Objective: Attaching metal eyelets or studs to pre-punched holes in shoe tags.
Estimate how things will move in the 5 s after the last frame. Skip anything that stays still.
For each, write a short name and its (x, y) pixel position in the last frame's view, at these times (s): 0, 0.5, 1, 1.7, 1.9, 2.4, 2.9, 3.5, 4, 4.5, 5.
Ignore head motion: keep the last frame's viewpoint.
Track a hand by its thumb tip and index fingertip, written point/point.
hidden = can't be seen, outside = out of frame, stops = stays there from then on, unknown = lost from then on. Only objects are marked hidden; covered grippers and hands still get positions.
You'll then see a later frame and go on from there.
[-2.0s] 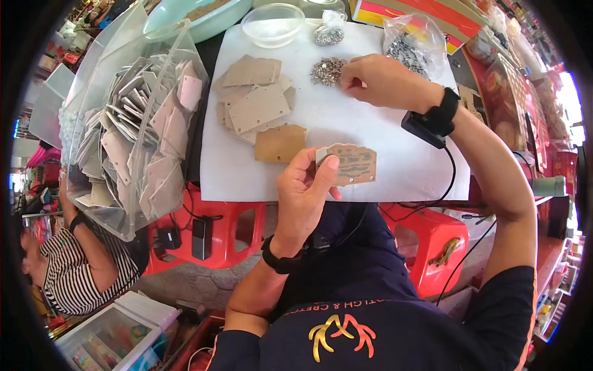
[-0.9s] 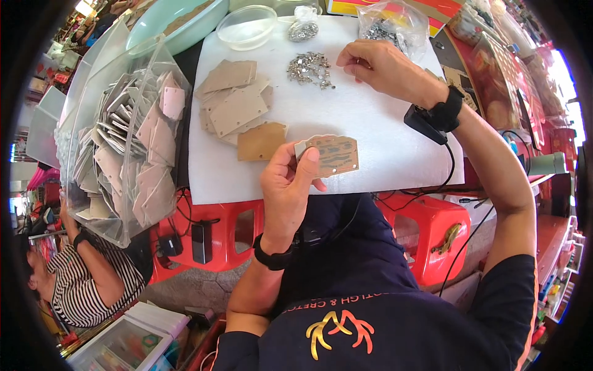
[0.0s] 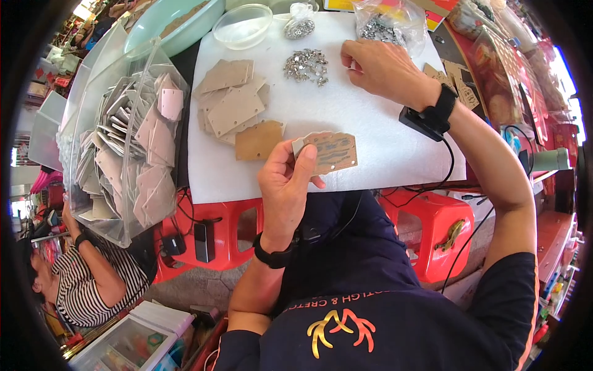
brown printed shoe tag with grey backing: (327, 153) (327, 153) (326, 152) (326, 153) (326, 153) (346, 157) (378, 176) (381, 180) (369, 172) (366, 167) (365, 160)
right hand: (353, 70)/(357, 68) (336, 75)/(338, 73) (353, 72)/(348, 68) (350, 84)/(347, 80) (347, 87)/(345, 83) (343, 116)/(345, 117) (370, 148)/(371, 149) (375, 154)/(372, 156) (378, 156)/(369, 151) (374, 152)/(366, 145) (370, 146)/(358, 138)

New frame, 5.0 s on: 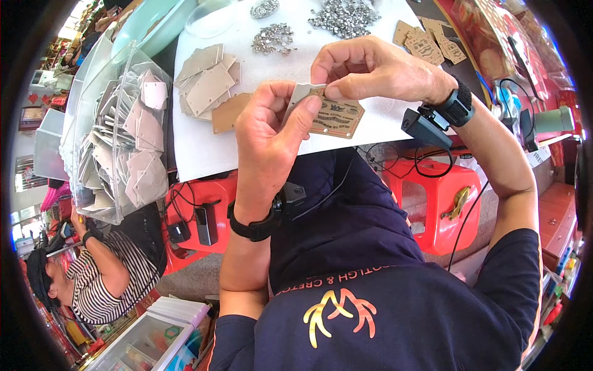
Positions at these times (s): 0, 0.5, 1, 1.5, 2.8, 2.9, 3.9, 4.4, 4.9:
brown printed shoe tag with grey backing: (328, 111) (329, 108) (319, 107) (322, 104) (320, 96) (320, 96) (325, 96) (326, 101) (320, 101)
left hand: (316, 100)/(305, 92) (318, 97)/(309, 91) (307, 87)/(298, 85) (314, 89)/(301, 89) (297, 84)/(306, 74) (297, 83)/(306, 74) (287, 81)/(300, 75) (289, 85)/(302, 76) (299, 90)/(307, 78)
right hand: (330, 96)/(319, 92) (331, 92)/(321, 90) (325, 91)/(312, 84) (333, 90)/(326, 82) (333, 82)/(330, 73) (333, 82)/(330, 74) (333, 80)/(332, 69) (330, 83)/(329, 74) (328, 84)/(330, 75)

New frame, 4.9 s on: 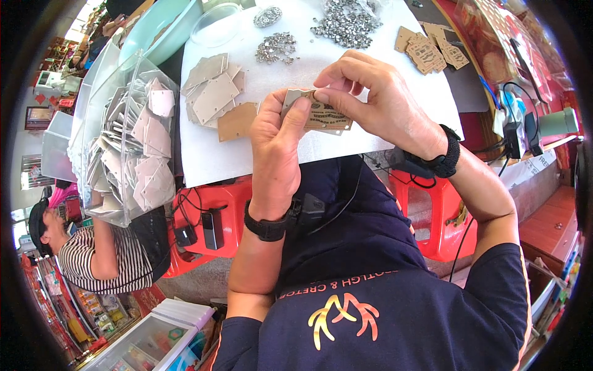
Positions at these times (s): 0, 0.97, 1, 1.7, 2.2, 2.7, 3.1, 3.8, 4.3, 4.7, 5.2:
brown printed shoe tag with grey backing: (320, 111) (317, 107) (317, 107) (314, 120) (315, 125) (303, 116) (306, 112) (312, 110) (317, 112) (317, 113) (312, 111)
left hand: (299, 101)/(307, 88) (297, 97)/(303, 85) (297, 97)/(303, 85) (291, 114)/(292, 106) (292, 122)/(294, 111) (283, 112)/(286, 102) (285, 109)/(287, 98) (300, 105)/(304, 97) (310, 104)/(307, 98) stops
right hand: (327, 94)/(330, 85) (319, 91)/(321, 93) (319, 91)/(321, 93) (320, 80)/(327, 87) (301, 55)/(305, 52) (319, 60)/(322, 56) (331, 68)/(336, 64) (326, 88)/(329, 93) (326, 96)/(330, 101) (327, 96)/(330, 101) (332, 108)/(324, 103)

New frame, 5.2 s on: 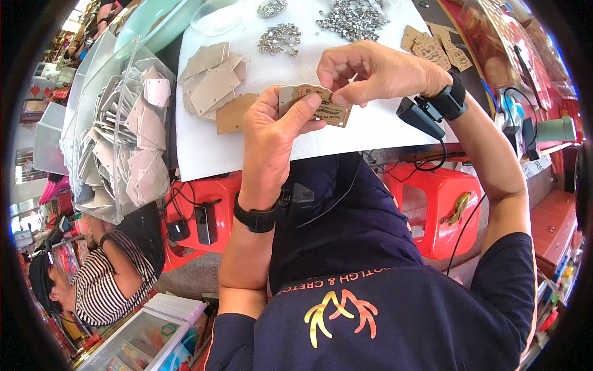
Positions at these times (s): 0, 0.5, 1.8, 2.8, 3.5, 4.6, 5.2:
small silver metal stud: hidden hidden hidden hidden (323, 54) (312, 88) hidden
left hand: (313, 96)/(310, 90) (314, 94)/(309, 89) (304, 101)/(308, 91) (305, 100)/(308, 93) (306, 100)/(308, 92) (291, 97)/(300, 94) (302, 96)/(308, 95)
right hand: (339, 103)/(331, 98) (339, 96)/(333, 93) (325, 66)/(318, 62) (307, 48)/(307, 45) (325, 48)/(330, 55) (320, 88)/(321, 86) (320, 90)/(326, 87)

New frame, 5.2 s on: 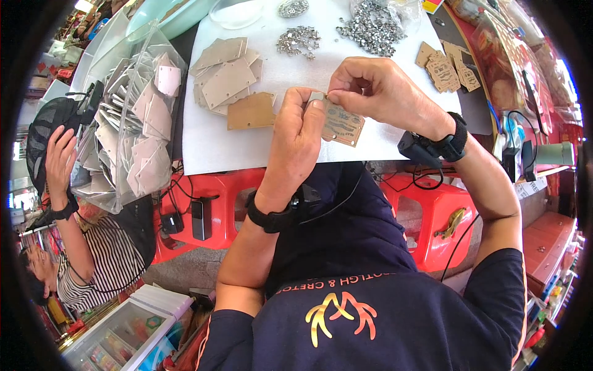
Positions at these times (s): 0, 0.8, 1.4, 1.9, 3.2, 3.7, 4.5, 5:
brown printed shoe tag with grey backing: (334, 120) (335, 120) (334, 120) (335, 119) (336, 121) (340, 123) (341, 126) (323, 110)
small silver metal stud: hidden hidden (327, 97) hidden hidden hidden hidden (309, 88)
left hand: (319, 101)/(323, 100) (320, 99)/(324, 98) (327, 102)/(325, 98) (326, 103)/(324, 100) (328, 105)/(329, 100) (326, 106)/(325, 101) (328, 107)/(324, 102) (299, 92)/(299, 87)
right hand: (337, 97)/(343, 94) (341, 99)/(344, 95) (341, 105)/(343, 96) (344, 96)/(349, 94) (344, 104)/(346, 97) (341, 104)/(343, 101) (341, 106)/(342, 107) (352, 106)/(348, 114)

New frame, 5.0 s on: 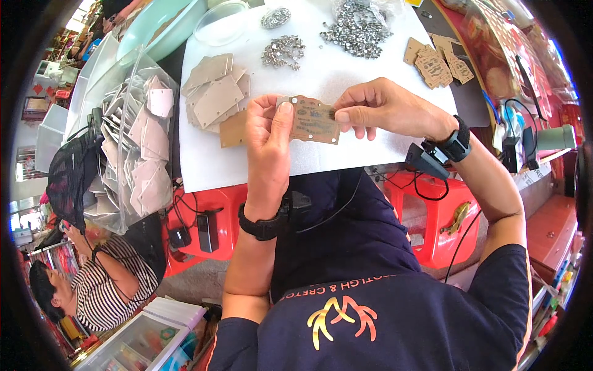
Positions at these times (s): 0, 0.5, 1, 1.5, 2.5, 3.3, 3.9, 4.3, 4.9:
brown printed shoe tag with grey backing: (310, 121) (302, 119) (303, 116) (299, 116) (298, 119) (312, 110) (311, 112) (309, 113) (307, 116)
small silver metal stud: (295, 100) (285, 100) (294, 96) (292, 97) (283, 99) (304, 91) (312, 95) (306, 93) (301, 96)
left hand: (285, 105)/(285, 100) (292, 117)/(298, 93) (302, 115)/(305, 99) (302, 116)/(304, 99) (295, 118)/(296, 100) (313, 108)/(318, 95) (319, 109)/(323, 98) (316, 110)/(320, 97) (311, 115)/(314, 98)
right hand: (339, 114)/(337, 121) (332, 112)/(330, 120) (332, 44)/(333, 43) (326, 43)/(328, 40) (359, 93)/(348, 84) (348, 102)/(334, 85) (343, 101)/(335, 79) (337, 107)/(340, 96) (331, 106)/(332, 103)

